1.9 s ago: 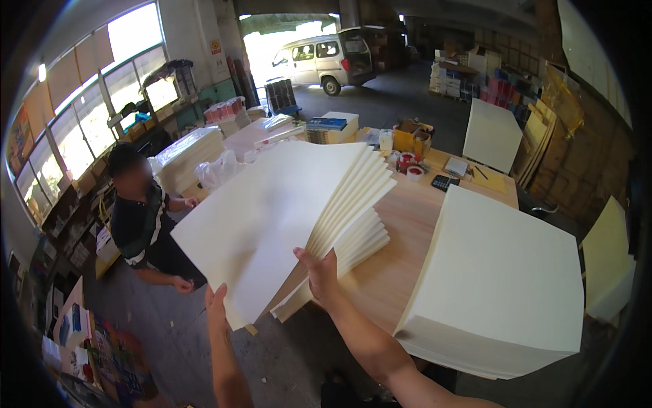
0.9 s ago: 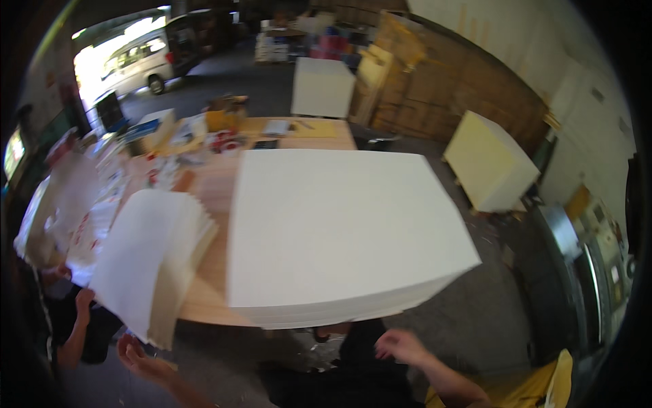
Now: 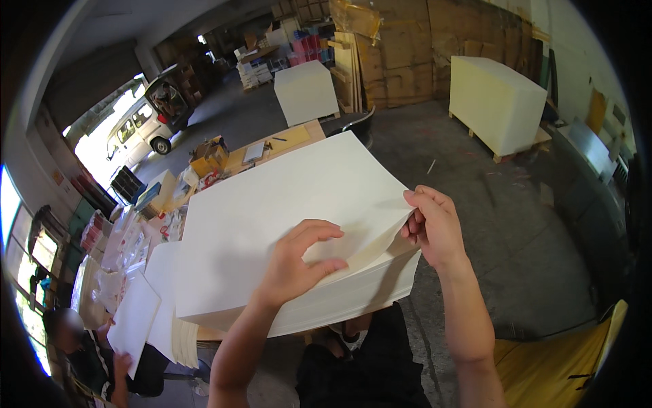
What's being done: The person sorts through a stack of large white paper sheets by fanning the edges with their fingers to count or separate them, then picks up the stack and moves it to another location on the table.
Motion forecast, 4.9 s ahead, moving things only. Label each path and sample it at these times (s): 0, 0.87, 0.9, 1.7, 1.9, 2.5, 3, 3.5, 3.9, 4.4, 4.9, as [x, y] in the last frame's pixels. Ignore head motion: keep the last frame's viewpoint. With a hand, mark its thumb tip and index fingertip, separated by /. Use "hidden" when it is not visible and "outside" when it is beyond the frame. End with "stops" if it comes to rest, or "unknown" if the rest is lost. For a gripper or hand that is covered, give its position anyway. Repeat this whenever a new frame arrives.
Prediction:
left hand: [343, 260]/[341, 238] [344, 272]/[338, 243] [343, 272]/[337, 243] [349, 269]/[349, 233] [347, 269]/[346, 233] [351, 259]/[356, 223] [338, 248]/[355, 232] [352, 272]/[349, 237] [343, 249]/[350, 222] [352, 263]/[353, 232] [353, 265]/[355, 231]
right hand: [407, 192]/[423, 215] [404, 189]/[413, 217] [405, 189]/[414, 217] [402, 186]/[412, 215] [417, 187]/[422, 213] [376, 264]/[372, 249] [391, 205]/[407, 225] [405, 192]/[414, 219] [394, 196]/[405, 223] [408, 189]/[416, 218] [406, 187]/[416, 215]

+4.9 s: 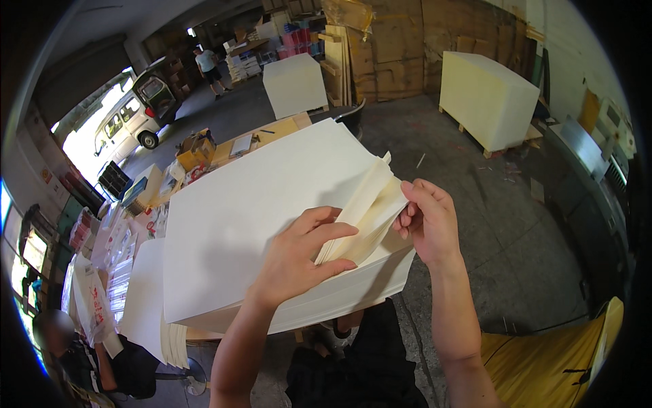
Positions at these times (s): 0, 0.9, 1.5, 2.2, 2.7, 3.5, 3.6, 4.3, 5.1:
fanned bundle of white paper sheets: [275, 214] [278, 215] [282, 214] [283, 211] [282, 212] [283, 214] [279, 215] [282, 214] [289, 213]
left hand: [349, 261]/[352, 226] [348, 263]/[355, 224] [356, 253]/[359, 213] [355, 260]/[364, 227] [346, 250]/[362, 219] [348, 244]/[363, 221] [345, 244]/[360, 226] [350, 259]/[361, 232] [355, 256]/[375, 213]
right hand: [406, 179]/[416, 209] [371, 261]/[379, 248] [410, 239]/[413, 234] [402, 190]/[415, 217] [404, 188]/[416, 218] [402, 192]/[410, 219] [404, 189]/[413, 217] [406, 186]/[413, 214] [368, 268]/[368, 248]

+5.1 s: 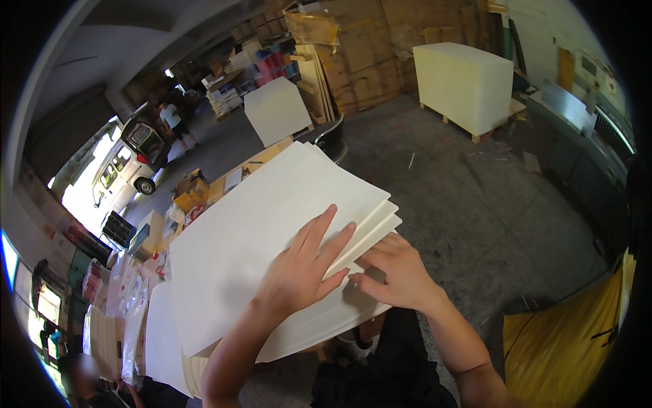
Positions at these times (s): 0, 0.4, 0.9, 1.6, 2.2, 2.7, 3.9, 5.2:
left hand: [344, 271]/[353, 228] [338, 264]/[346, 222] [341, 270]/[345, 238] [333, 258]/[351, 233] [345, 280]/[348, 243] [342, 269]/[349, 242] [343, 277]/[352, 241] [348, 280]/[353, 237]
right hand: [358, 280]/[355, 261] [391, 232]/[410, 240] [376, 205]/[392, 227] [370, 211]/[390, 232] [386, 198]/[395, 228] [382, 200]/[395, 223] [370, 274]/[365, 256] [381, 202]/[393, 226]

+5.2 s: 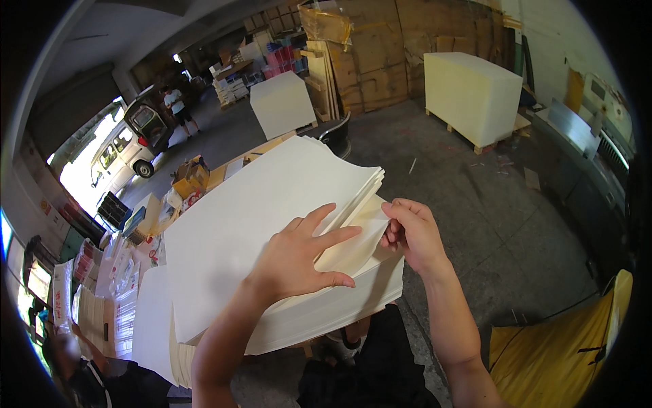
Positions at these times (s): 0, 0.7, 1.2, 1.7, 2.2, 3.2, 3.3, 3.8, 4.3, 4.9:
left hand: [348, 276]/[356, 234] [337, 257]/[353, 235] [342, 265]/[352, 237] [346, 276]/[352, 242] [339, 268]/[353, 240] [347, 263]/[352, 219] [351, 262]/[351, 219] [339, 248]/[342, 203] [335, 251]/[349, 235] [336, 265]/[350, 237]
right hand: [386, 201]/[397, 226] [383, 203]/[393, 228] [388, 202]/[394, 228] [387, 201]/[396, 226] [387, 200]/[395, 223] [377, 253]/[378, 244] [401, 239]/[407, 238] [371, 223]/[393, 230] [378, 210]/[394, 230] [390, 201]/[398, 227]

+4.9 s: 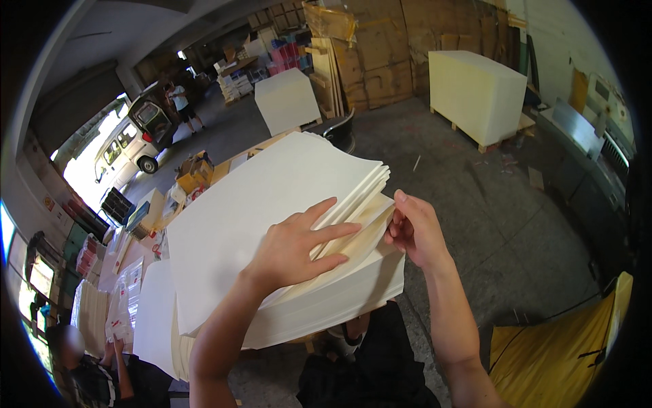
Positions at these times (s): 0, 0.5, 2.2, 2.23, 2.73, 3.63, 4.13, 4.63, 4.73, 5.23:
left hand: [338, 257]/[353, 230] [344, 266]/[352, 232] [349, 267]/[356, 231] [349, 267]/[356, 231] [343, 262]/[364, 225] [341, 243]/[358, 225] [349, 273]/[357, 229] [339, 247]/[358, 228] [342, 254]/[355, 233] [343, 259]/[353, 231]
right hand: [393, 194]/[401, 220] [385, 195]/[394, 218] [401, 199]/[405, 216] [399, 208]/[405, 221] [364, 274]/[358, 257] [382, 203]/[394, 227] [384, 201]/[395, 225] [380, 206]/[390, 228] [386, 202]/[392, 225] [391, 203]/[395, 227]

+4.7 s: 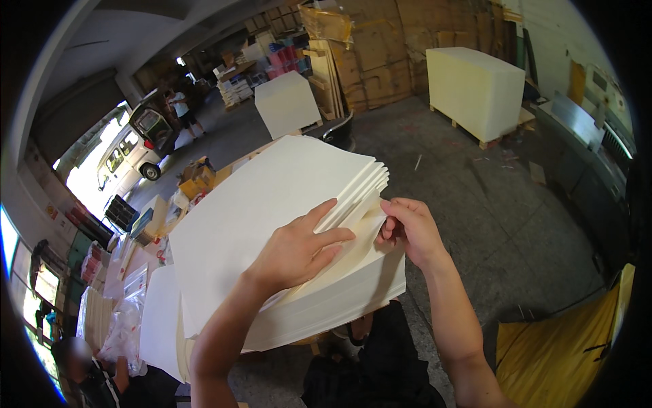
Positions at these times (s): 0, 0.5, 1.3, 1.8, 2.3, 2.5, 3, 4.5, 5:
left hand: [340, 255]/[353, 234] [341, 260]/[351, 232] [339, 253]/[356, 230] [349, 270]/[355, 236] [348, 272]/[367, 235] [345, 264]/[361, 220] [353, 257]/[350, 208] [350, 277]/[353, 236] [339, 261]/[355, 231]
right hand: [383, 202]/[390, 224] [387, 203]/[392, 227] [386, 206]/[392, 229] [390, 202]/[395, 224] [365, 276]/[357, 259] [366, 275]/[358, 256] [407, 238]/[416, 243] [385, 203]/[397, 223] [388, 202]/[399, 226]

